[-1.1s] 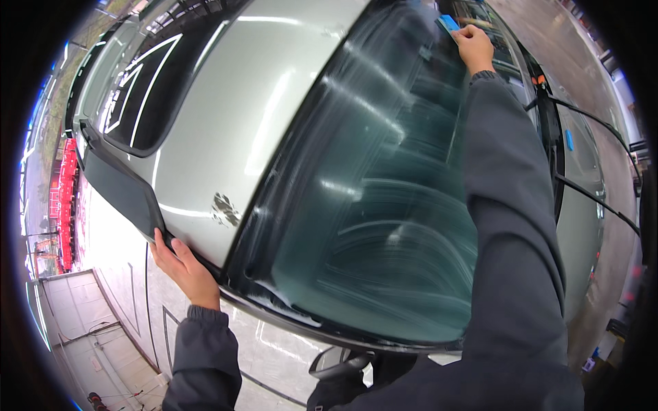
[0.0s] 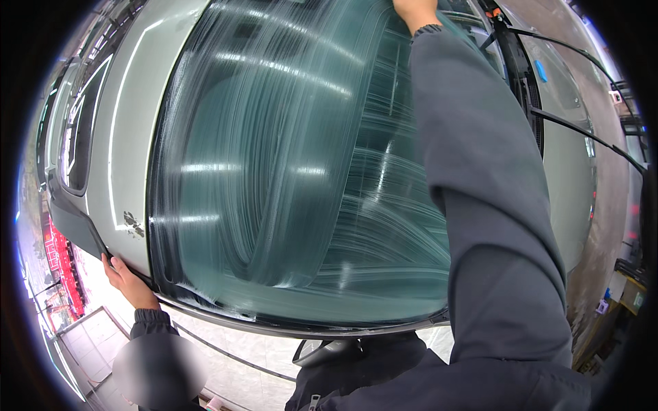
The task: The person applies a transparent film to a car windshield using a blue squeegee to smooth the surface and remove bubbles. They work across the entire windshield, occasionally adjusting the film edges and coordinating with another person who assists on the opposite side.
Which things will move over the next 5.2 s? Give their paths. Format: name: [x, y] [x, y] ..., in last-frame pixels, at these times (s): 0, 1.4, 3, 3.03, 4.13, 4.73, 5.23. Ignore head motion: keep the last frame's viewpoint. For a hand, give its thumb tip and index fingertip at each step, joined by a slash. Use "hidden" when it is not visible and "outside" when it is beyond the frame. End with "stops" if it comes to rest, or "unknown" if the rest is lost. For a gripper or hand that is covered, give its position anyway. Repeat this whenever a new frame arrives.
blue squeegee pad: hidden [420, 18] [376, 314] [375, 316] [408, 295] [490, 94] [456, 247]
left hand: [110, 258]/[103, 253] [111, 257]/[102, 251] [102, 245]/[94, 237] [101, 245]/[94, 237] [101, 248]/[94, 242] [98, 257]/[92, 250] [102, 251]/[94, 245]
right hand: outside [425, 25]/[431, 28] [383, 321]/[386, 322] [383, 320]/[386, 321] [417, 298]/[421, 295] [491, 107]/[496, 108] [463, 251]/[464, 253]

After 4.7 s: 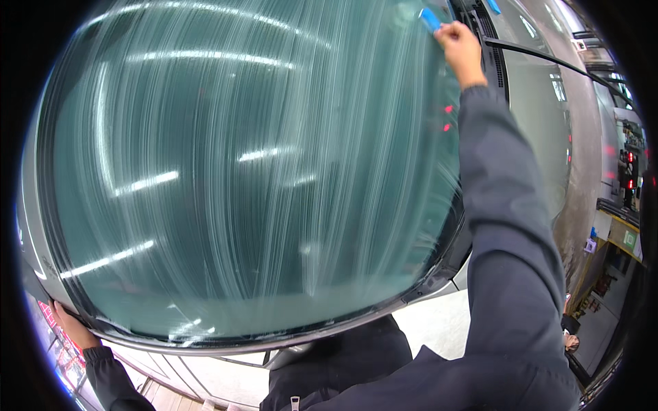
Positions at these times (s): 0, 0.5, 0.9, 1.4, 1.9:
blue squeegee pad: [430, 20] [417, 208] [419, 217] [457, 41] [423, 260]
right hand: [434, 34]/[440, 35] [427, 212]/[429, 215] [428, 224]/[431, 218] [459, 53]/[465, 56] [428, 263]/[432, 261]

